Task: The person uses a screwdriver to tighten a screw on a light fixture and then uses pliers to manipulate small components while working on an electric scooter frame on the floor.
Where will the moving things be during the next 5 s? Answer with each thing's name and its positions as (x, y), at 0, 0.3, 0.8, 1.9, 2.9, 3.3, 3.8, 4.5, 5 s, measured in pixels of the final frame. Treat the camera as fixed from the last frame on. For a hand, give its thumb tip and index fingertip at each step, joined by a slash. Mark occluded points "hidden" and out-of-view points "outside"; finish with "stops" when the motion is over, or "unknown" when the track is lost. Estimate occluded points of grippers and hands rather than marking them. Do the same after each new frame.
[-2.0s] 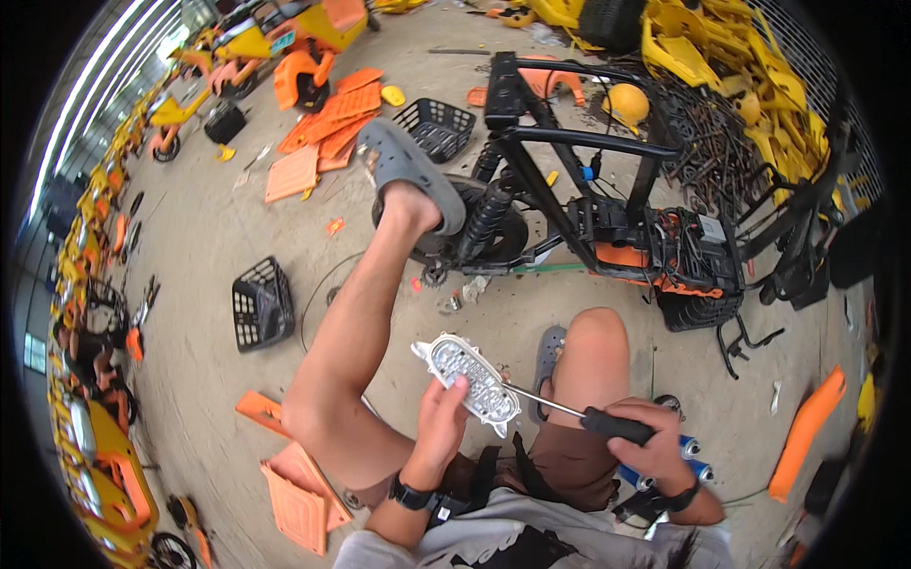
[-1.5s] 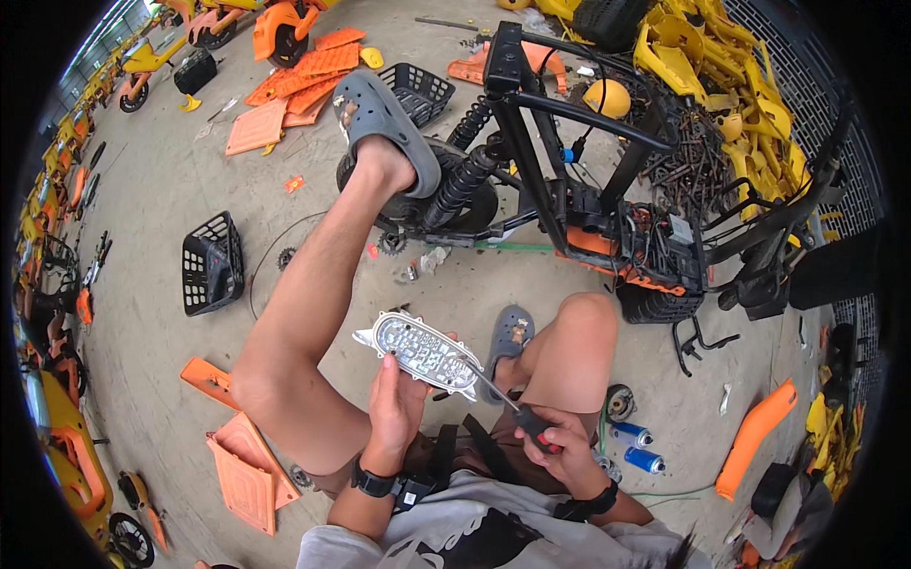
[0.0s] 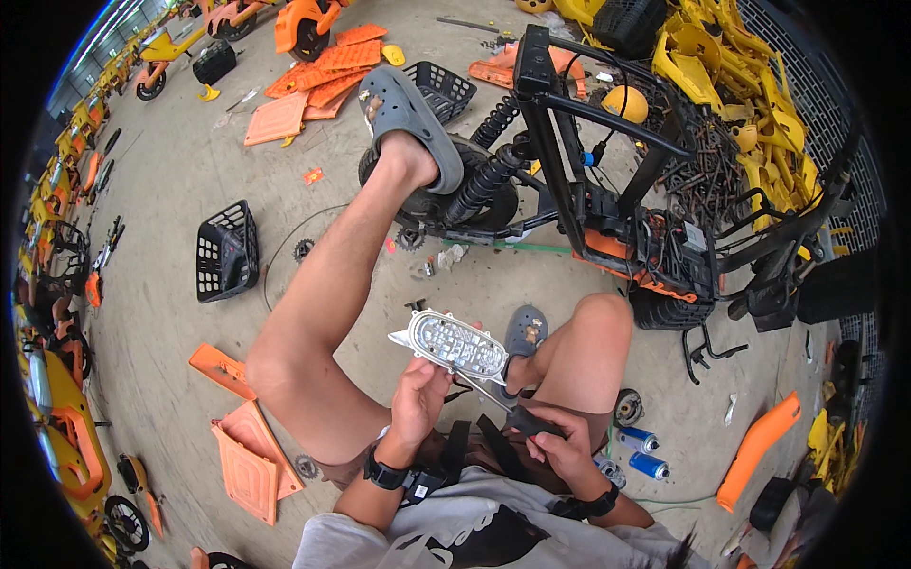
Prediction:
white and silver oval light fixture: (455, 346) (448, 340) (444, 338) (442, 344) (447, 346) (453, 358) (461, 363) (464, 362) (481, 380)
black-handled screwdriver: (510, 411) (512, 415) (509, 414) (504, 414) (511, 381) (478, 372) (496, 359) (518, 366) (533, 366)
left hand: (429, 362)/(450, 317) (419, 359)/(441, 314) (424, 364)/(433, 309) (454, 375)/(436, 317) (456, 373)/(435, 317) (470, 387)/(445, 327) (474, 392)/(478, 359) (463, 384)/(447, 333) (482, 397)/(476, 369)
right hand: (536, 438)/(524, 414) (535, 440)/(525, 417) (534, 439)/(523, 417) (526, 437)/(519, 416) (513, 420)/(504, 391) (470, 403)/(469, 393) (474, 387)/(475, 384) (486, 402)/(495, 387) (497, 402)/(510, 379)

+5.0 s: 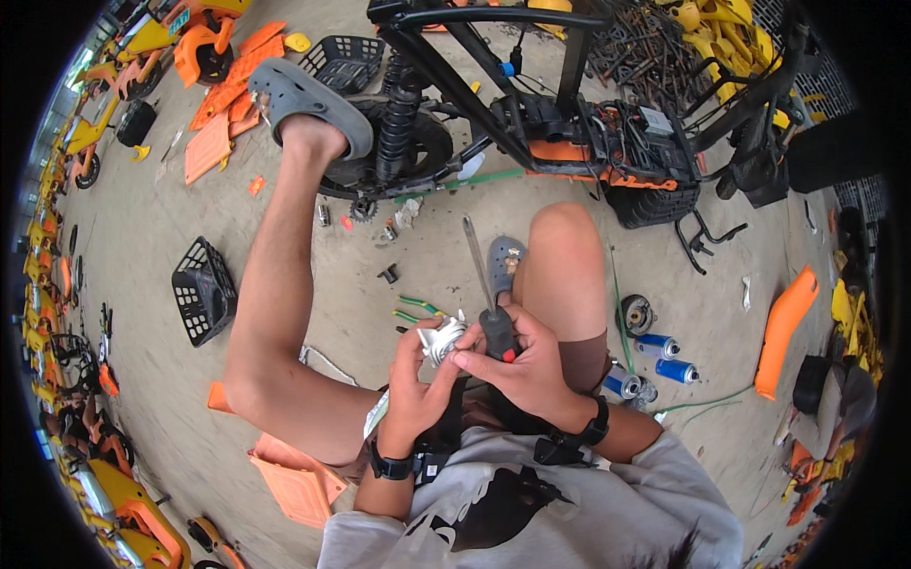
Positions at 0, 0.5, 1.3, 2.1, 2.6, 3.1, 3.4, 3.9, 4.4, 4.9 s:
black-handled screwdriver: (491, 309) (497, 312) (502, 307) (495, 313) (491, 316) (483, 325) (484, 323) (491, 311) stops
left hand: (452, 355)/(438, 327) (449, 357)/(442, 338) (463, 360)/(453, 333) (461, 359)/(457, 334) (462, 361)/(456, 335) (462, 361)/(457, 336) (460, 358)/(457, 336) (454, 354)/(456, 335) stops
right hand: (462, 358)/(471, 329) (465, 359)/(474, 335) (470, 354)/(483, 334) (467, 357)/(479, 334) (468, 355)/(478, 336) (469, 356)/(481, 336) (470, 354)/(481, 338) (470, 347)/(476, 336) (469, 341)/(471, 337) (466, 350)/(474, 339)

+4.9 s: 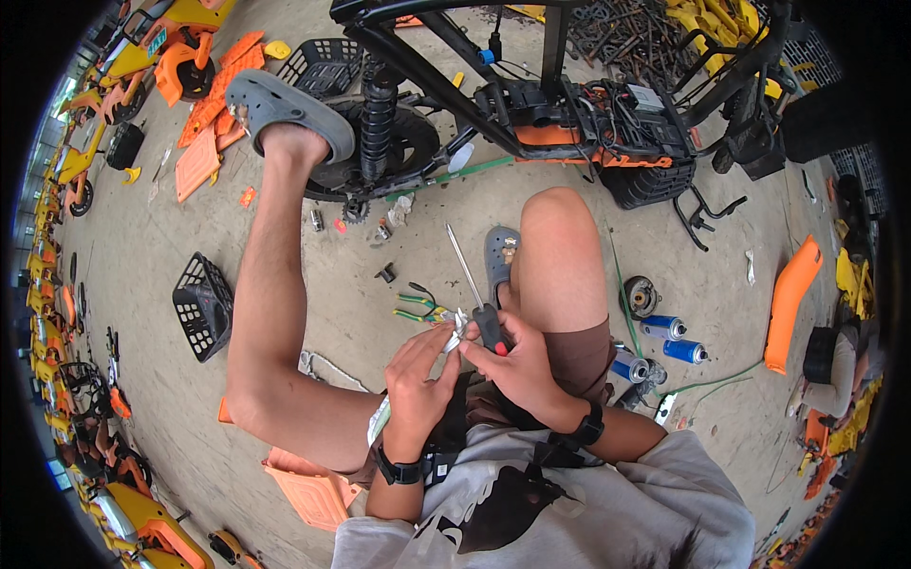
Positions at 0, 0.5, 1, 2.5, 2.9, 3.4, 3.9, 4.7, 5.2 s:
white and silver oval light fixture: (454, 337) (454, 339) (454, 338) (456, 338) (448, 337) (454, 338) (470, 324) (455, 339) (438, 342)
black-handled screwdriver: (481, 306) (481, 309) (478, 311) (475, 314) (471, 315) (478, 302) (482, 269) (467, 296) (455, 307)
right hand: (465, 347)/(472, 335) (467, 344)/(473, 330) (467, 345)/(474, 328) (466, 344)/(475, 323) (463, 346)/(472, 328) (465, 338)/(473, 322) (471, 321)/(479, 301) (462, 332)/(468, 319) (445, 344)/(452, 330)

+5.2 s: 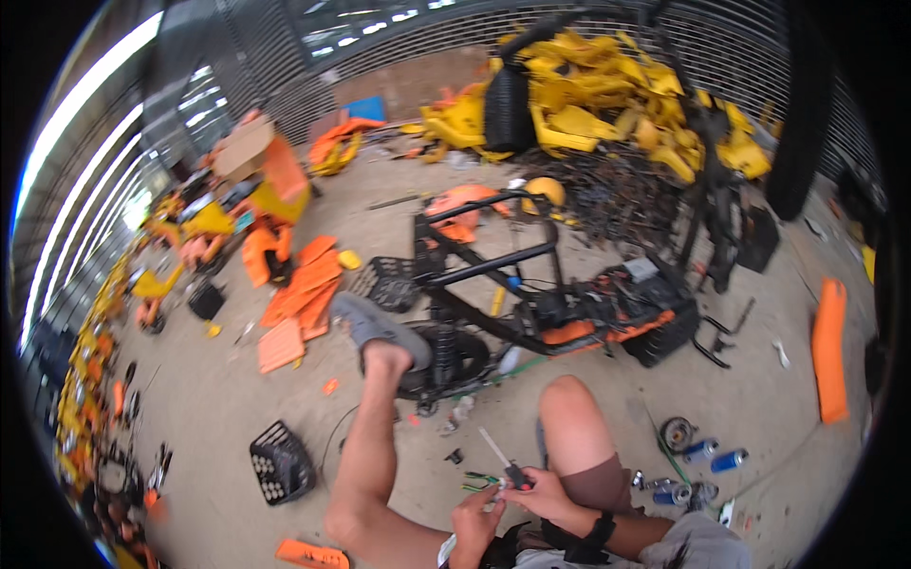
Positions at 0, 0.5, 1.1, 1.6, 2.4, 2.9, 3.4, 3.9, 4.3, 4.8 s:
white and silver oval light fixture: (497, 492) (496, 493) (507, 492) (498, 485) (471, 501) (453, 500) (409, 428) (407, 365) (414, 378) (426, 374)
black-handled screwdriver: (510, 467) (511, 468) (616, 342) (546, 436) (541, 465) (533, 478) (553, 399) (440, 326) (436, 333) (446, 329)
left hand: (505, 499)/(497, 487) (501, 499)/(493, 486) (497, 501)/(491, 484) (483, 493)/(476, 474) (427, 514)/(431, 493) (406, 501)/(455, 474) (375, 412)/(418, 401) (382, 348)/(407, 341) (392, 364)/(415, 355) (415, 389)/(419, 358)
right hand: (502, 493)/(508, 484) (504, 493)/(505, 488) (590, 387)/(573, 378) (535, 464)/(525, 467) (526, 492)/(505, 476) (518, 507)/(496, 493) (545, 430)/(519, 424) (429, 348)/(424, 334) (421, 352)/(416, 349) (427, 349)/(424, 348)

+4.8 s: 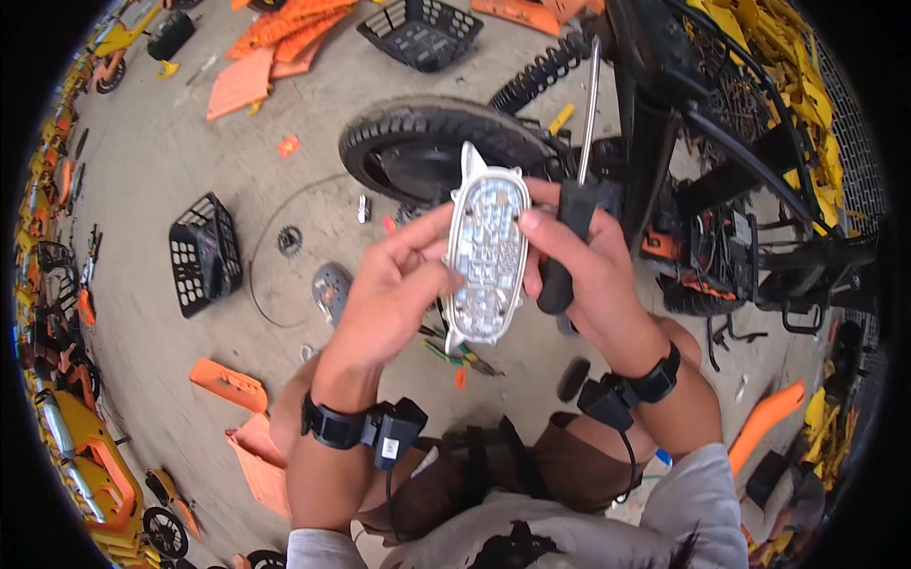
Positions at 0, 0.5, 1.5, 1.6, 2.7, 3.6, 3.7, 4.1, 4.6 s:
black-handled screwdriver: (581, 185) (574, 188) (569, 193) (570, 193) (564, 194) stops
left hand: (452, 276)/(475, 201) (454, 281)/(474, 210) (453, 280)/(478, 228) (452, 282)/(479, 228) (450, 288)/(469, 225) stops
right hand: (524, 212)/(500, 190) (518, 220)/(498, 195) (514, 224)/(494, 199) (514, 226)/(495, 200) (510, 227)/(492, 201) (513, 221)/(493, 197) stops

